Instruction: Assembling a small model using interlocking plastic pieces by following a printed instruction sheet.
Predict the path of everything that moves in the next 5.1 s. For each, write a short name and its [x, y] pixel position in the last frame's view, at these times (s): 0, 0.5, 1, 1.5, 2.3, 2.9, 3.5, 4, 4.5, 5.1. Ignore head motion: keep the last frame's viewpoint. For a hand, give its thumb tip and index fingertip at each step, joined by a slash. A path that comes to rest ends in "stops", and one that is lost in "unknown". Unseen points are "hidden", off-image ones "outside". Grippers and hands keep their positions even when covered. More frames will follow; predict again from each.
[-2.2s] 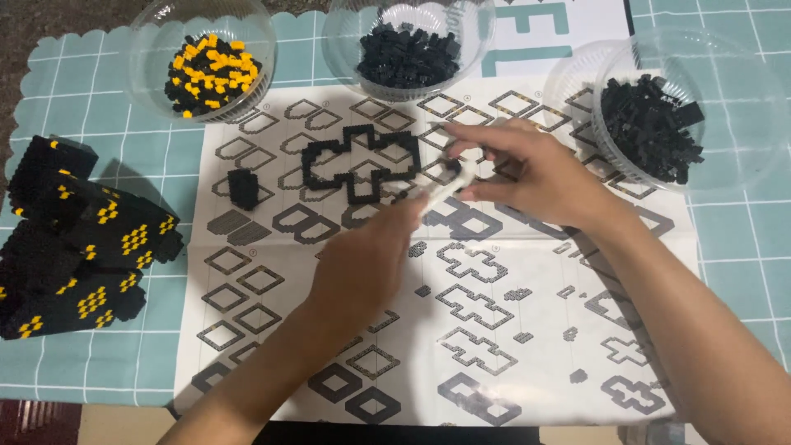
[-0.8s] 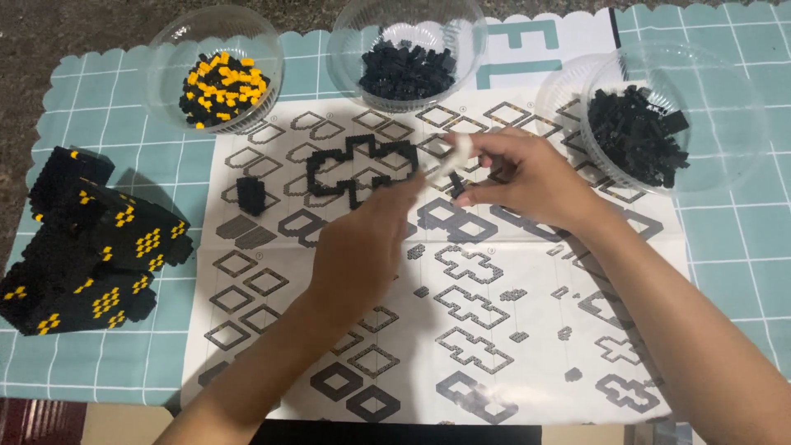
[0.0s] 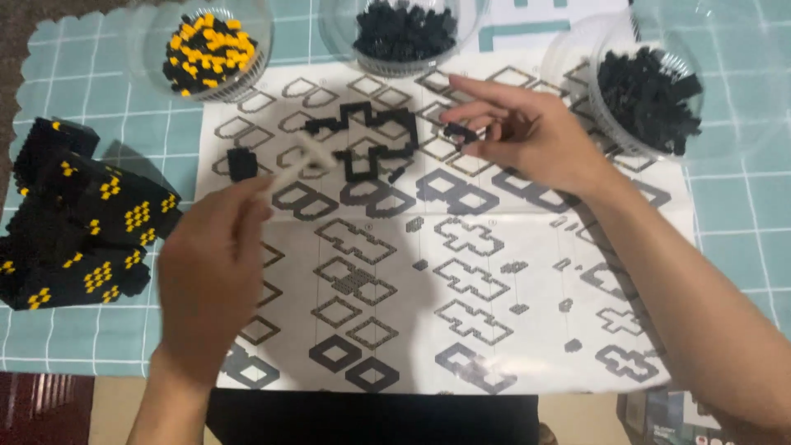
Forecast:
small white plastic hammer: [287, 176] [273, 200] [261, 223] stops
small black brick assembly: [460, 131] [453, 131] [448, 130] [445, 135] [442, 133] [441, 133] [461, 103] [464, 99] [467, 100] [453, 112]
tiny black brick: [398, 173] [398, 173] [398, 173] [398, 173] [398, 173] [398, 173] [398, 173] [400, 172] [412, 134] [431, 130]
left hand: [259, 204]/[269, 181] [288, 179]/[290, 162] [435, 142]/[433, 106] [433, 146]/[433, 114] [429, 143]/[428, 109] [433, 147]/[430, 112] [367, 92]/[372, 78] [395, 179]/[399, 164] [419, 148]/[414, 125] [415, 139]/[420, 117]
right hand: [469, 151]/[444, 82] [464, 146]/[447, 119] [460, 144]/[448, 120] [455, 151]/[445, 126] [462, 140]/[445, 120] [463, 138]/[448, 125] [480, 117]/[463, 95] [479, 116]/[471, 93] [473, 120]/[471, 103] [456, 129]/[458, 126]

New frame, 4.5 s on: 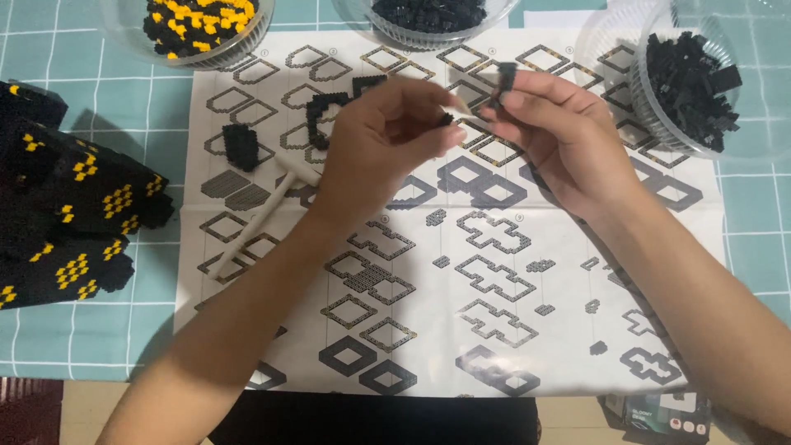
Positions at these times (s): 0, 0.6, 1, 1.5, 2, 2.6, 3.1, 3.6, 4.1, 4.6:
small black brick assembly: [506, 82] [491, 95] [485, 103] [483, 107] [485, 104] [484, 107] [481, 110] stops
tiny black brick: [446, 119] [465, 115] [471, 123] [467, 127] [467, 130] [467, 132] stops
right hand: [510, 105]/[509, 86] [494, 115]/[495, 112] [489, 127]/[483, 105] [485, 130]/[479, 115] [488, 127]/[490, 113] [486, 129]/[489, 117] [484, 133]/[489, 118] stops

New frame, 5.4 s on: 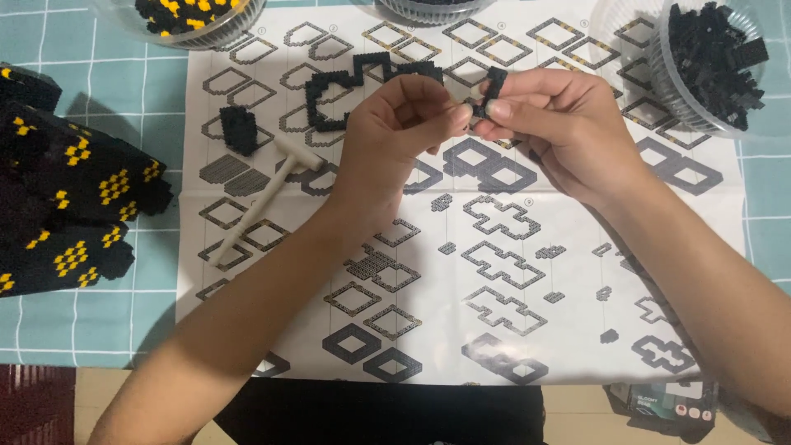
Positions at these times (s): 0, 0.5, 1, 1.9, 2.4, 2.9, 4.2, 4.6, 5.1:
small white plastic hammer: [265, 199] [265, 199] [265, 199] [265, 199] [273, 178] [397, 122] [465, 102] [457, 89] [461, 108]
small black brick assembly: [491, 90] [491, 91] [491, 90] [488, 90] [486, 103] [482, 123] [481, 120] stops
left hand: [464, 117]/[446, 102] [466, 115]/[449, 102] [466, 116]/[446, 103] [458, 108]/[459, 85] [273, 190]/[263, 159] [394, 135]/[418, 88] [436, 115]/[447, 103] [424, 107]/[435, 91] [431, 126]/[447, 106]
right hand: [494, 112]/[490, 92] [496, 112]/[493, 91] [497, 111]/[501, 90] [500, 105]/[498, 72] [521, 99]/[496, 74] [501, 123]/[480, 111] [494, 123]/[484, 88] [489, 132]/[484, 79] [501, 131]/[483, 80]

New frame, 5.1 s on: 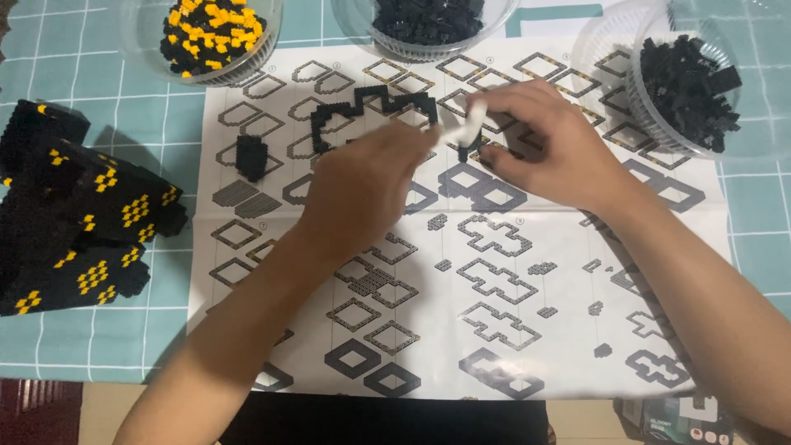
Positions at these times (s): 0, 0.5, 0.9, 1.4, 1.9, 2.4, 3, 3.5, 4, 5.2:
small white plastic hammer: [446, 136] [450, 144] [442, 112] [457, 112] [451, 113] [442, 126] [453, 141] [443, 142] [437, 137] [442, 159]
small black brick assembly: [471, 142] [469, 136] [474, 134] [469, 134] [467, 132] [469, 137] [465, 143] [462, 146] [468, 138] [507, 101]
left hand: [421, 152]/[436, 134] [424, 161]/[440, 142] [417, 132]/[428, 115] [438, 135]/[445, 123] [431, 128]/[443, 116] [419, 139]/[432, 131] [433, 157]/[438, 150] [423, 160]/[426, 152] [419, 147]/[426, 138] [445, 130]/[449, 114]
right hand: [487, 155]/[468, 110] [486, 153]/[467, 105] [485, 150]/[471, 104] [470, 155]/[475, 103] [470, 155]/[474, 99] [470, 157]/[476, 106] [467, 166]/[469, 103] [465, 167]/[466, 117] [468, 165]/[471, 109] [521, 108]/[518, 88]

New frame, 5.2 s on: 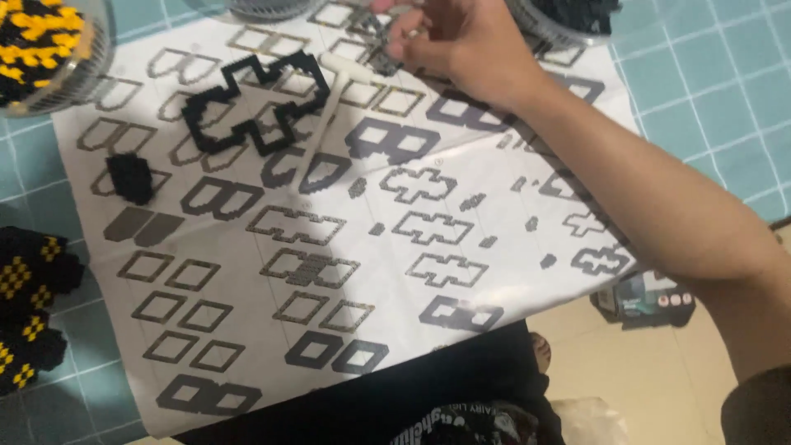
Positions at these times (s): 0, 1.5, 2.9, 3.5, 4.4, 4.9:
small black brick assembly: [374, 37] [350, 96] [319, 89] [359, 64] outside outside
left hand: [313, 87]/[314, 68] [338, 102]/[323, 69] [318, 103]/[304, 80] [352, 93]/[335, 53] outside outside
right hand: [394, 41]/[379, 19] [364, 110]/[357, 78] [357, 99]/[345, 91] [391, 82]/[388, 37] outside outside

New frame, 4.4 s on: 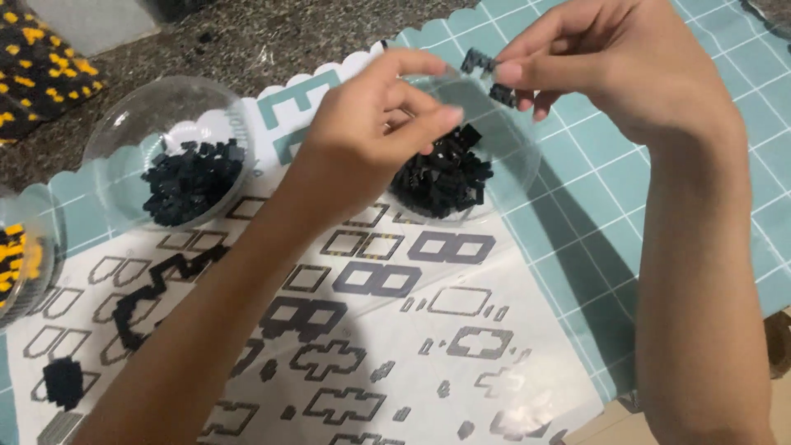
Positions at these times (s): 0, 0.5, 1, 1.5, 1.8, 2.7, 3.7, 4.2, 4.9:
small black brick assembly: [487, 74] [485, 36] [466, 55] [454, 61] [460, 55] [412, 114] [324, 264] [281, 336] [247, 295]
tiny black brick: hidden hidden hidden hidden hidden hidden [254, 307] [282, 313] [271, 296]
left hand: [453, 113]/[450, 80] [438, 130]/[467, 142] [439, 138]/[466, 139] [411, 137]/[442, 154] [426, 138]/[457, 139] [342, 193]/[374, 187] [262, 310]/[250, 301] [274, 321]/[267, 309] [243, 306]/[246, 282]
right hand: [502, 81]/[503, 72] [497, 43]/[494, 44] [481, 61]/[480, 64] [462, 63]/[471, 71] [469, 57]/[473, 64] [428, 109]/[438, 92] [281, 317]/[268, 314] [283, 332]/[266, 319] [291, 298]/[276, 281]

